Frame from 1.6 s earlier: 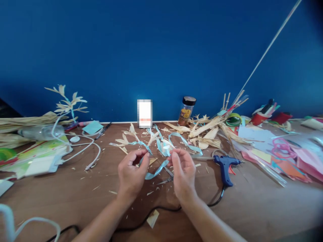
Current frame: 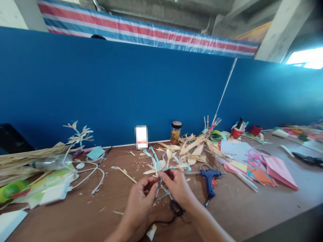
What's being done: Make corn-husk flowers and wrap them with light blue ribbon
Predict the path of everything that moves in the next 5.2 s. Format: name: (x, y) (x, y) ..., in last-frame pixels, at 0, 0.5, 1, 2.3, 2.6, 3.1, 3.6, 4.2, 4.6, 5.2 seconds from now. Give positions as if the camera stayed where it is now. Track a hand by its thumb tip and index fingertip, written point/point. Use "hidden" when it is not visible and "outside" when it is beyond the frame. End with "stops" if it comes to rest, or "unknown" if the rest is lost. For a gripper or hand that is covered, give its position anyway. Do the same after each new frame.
corn-husk flower sprig with blue-wrapped stem: (163, 168) (162, 172) (160, 175) (152, 178) (146, 179) (145, 178) (149, 182) (161, 178) (163, 181) (163, 182)
long light blue ribbon: (156, 163) (157, 167) (158, 168) (159, 172) (159, 172) (160, 174) (160, 169) stops
left hand: (159, 183)/(161, 181) (160, 190)/(157, 196) (158, 191)/(154, 199) (156, 193)/(154, 201) (154, 192)/(151, 200) (154, 192)/(151, 200) (159, 197)/(157, 203) (158, 191)/(155, 200) (163, 196)/(161, 202) (162, 198)/(163, 201)
right hand: (161, 172)/(160, 177) (159, 179)/(161, 187) (157, 182)/(160, 190) (159, 186)/(157, 190) (156, 193)/(154, 192) (169, 188)/(167, 188) (158, 189)/(158, 182) (161, 184)/(162, 187) (160, 187)/(160, 190) (160, 187)/(162, 191)

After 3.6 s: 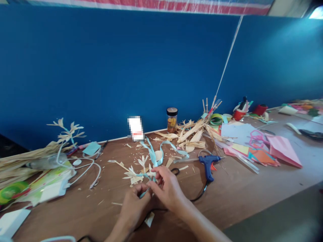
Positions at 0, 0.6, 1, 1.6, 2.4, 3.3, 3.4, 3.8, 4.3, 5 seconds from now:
corn-husk flower sprig with blue-wrapped stem: (142, 174) (155, 169) (158, 172) stops
left hand: (154, 188)/(152, 194) (152, 183)/(151, 191) (157, 187)/(157, 192) (157, 189)/(159, 191) (156, 186)/(156, 192) (155, 187)/(153, 194) (156, 188)/(153, 195) (154, 189)/(154, 194) (156, 190)/(158, 193) (157, 190)/(157, 194)
right hand: (152, 181)/(152, 174) (155, 175)/(157, 178) (155, 178)/(156, 181) (155, 178)/(157, 182) (156, 177)/(157, 179) (155, 182)/(155, 180) (155, 183)/(155, 181) (155, 183)/(156, 180) (156, 180)/(159, 184) (159, 179)/(160, 185)

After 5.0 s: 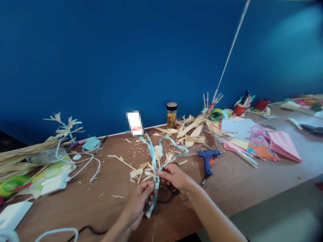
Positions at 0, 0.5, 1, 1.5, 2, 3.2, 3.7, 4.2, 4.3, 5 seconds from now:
corn-husk flower sprig with blue-wrapped stem: (157, 168) (156, 171) (156, 172) (155, 173) (154, 174) (149, 168) (146, 167) stops
long light blue ribbon: (152, 154) (152, 154) (150, 154) (151, 154) (151, 154) (153, 162) stops
blue hot glue gun: (207, 158) (207, 158) (207, 158) (207, 158) (207, 158) (207, 158) (209, 157) (210, 154) (217, 151) (199, 165)
left hand: (156, 184)/(156, 188) (155, 187)/(154, 191) (155, 191)/(154, 195) (155, 191)/(153, 196) (157, 193)/(153, 200) (150, 183)/(148, 188) (149, 178)/(147, 181) unknown
right hand: (157, 173)/(159, 179) (157, 177)/(156, 182) (155, 179)/(154, 183) (155, 178)/(155, 183) (155, 182)/(156, 186) (170, 181)/(169, 183) (203, 166)/(209, 165) (210, 164)/(212, 162) (216, 163)/(220, 159) (199, 175)/(198, 175)

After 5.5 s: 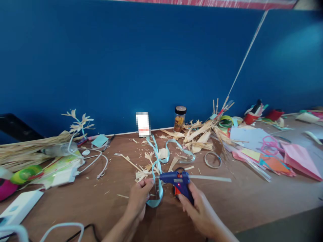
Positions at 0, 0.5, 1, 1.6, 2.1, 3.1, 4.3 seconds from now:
corn-husk flower sprig with blue-wrapped stem: (151, 169) (153, 169) (153, 169) (153, 168) (156, 167) (170, 174) (162, 173)
blue hot glue gun: (179, 182) (178, 182) (178, 182) (190, 176) (225, 169) (224, 172) (224, 172)
left hand: (155, 179)/(154, 183) (156, 179)/(154, 185) (155, 179)/(154, 185) (155, 179)/(153, 185) (159, 179)/(157, 184) (169, 193)/(163, 200) (166, 189)/(163, 196)
right hand: (182, 196)/(180, 183) (181, 196)/(178, 184) (181, 196)/(178, 185) (190, 189)/(189, 178) (228, 180)/(232, 171) (171, 187)/(171, 190) (165, 183)/(168, 186)

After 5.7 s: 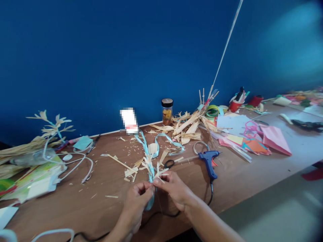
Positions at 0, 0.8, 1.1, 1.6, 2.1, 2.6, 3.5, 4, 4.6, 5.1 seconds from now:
corn-husk flower sprig with blue-wrapped stem: (152, 171) (156, 173) (155, 174) (154, 175) (148, 168) (150, 174) (154, 173) (155, 175) (151, 174) (123, 149)
long light blue ribbon: (147, 155) (149, 162) (148, 161) (147, 162) (147, 159) (146, 158) (148, 162) (147, 161) stops
left hand: (155, 185)/(151, 193) (157, 187)/(152, 194) (158, 187)/(155, 193) (155, 188)/(152, 195) (152, 181)/(149, 189) (155, 187)/(150, 194) (155, 189)/(152, 196) (154, 190)/(151, 195) (152, 194)/(149, 200) (129, 162)/(126, 167)
right hand: (154, 182)/(155, 183) (155, 185)/(157, 184) (154, 184)/(157, 183) (153, 187)/(156, 185) (153, 179)/(150, 180) (155, 183)/(154, 186) (154, 185)/(156, 189) (155, 187)/(156, 193) (151, 191)/(154, 194) (167, 166)/(165, 164)

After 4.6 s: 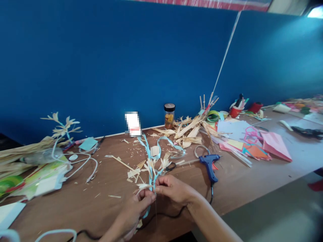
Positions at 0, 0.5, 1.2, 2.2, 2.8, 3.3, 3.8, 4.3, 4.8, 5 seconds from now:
corn-husk flower sprig with blue-wrapped stem: (154, 175) (128, 150) (129, 157) (139, 158) stops
long light blue ribbon: (150, 161) (148, 161) (144, 156) (145, 150) stops
small single corn-husk flower: hidden hidden (144, 167) (149, 156) (150, 155) (150, 157) (152, 157) (151, 158) stops
left hand: (155, 193)/(151, 199) (134, 162)/(130, 167) (134, 164)/(135, 169) (143, 168)/(142, 174) (145, 170)/(147, 172) (144, 170)/(147, 171) (143, 168)/(147, 167) (144, 169)/(145, 171) (143, 169)/(146, 166) (144, 169)/(148, 165)
right hand: (154, 190)/(157, 194) (169, 166)/(167, 165) (151, 171)/(153, 171) (145, 162)/(149, 162) (144, 165)/(149, 164) (145, 164)/(150, 164) (145, 164)/(149, 163) (144, 164)/(148, 164) (144, 165)/(147, 163) (144, 165)/(146, 161)

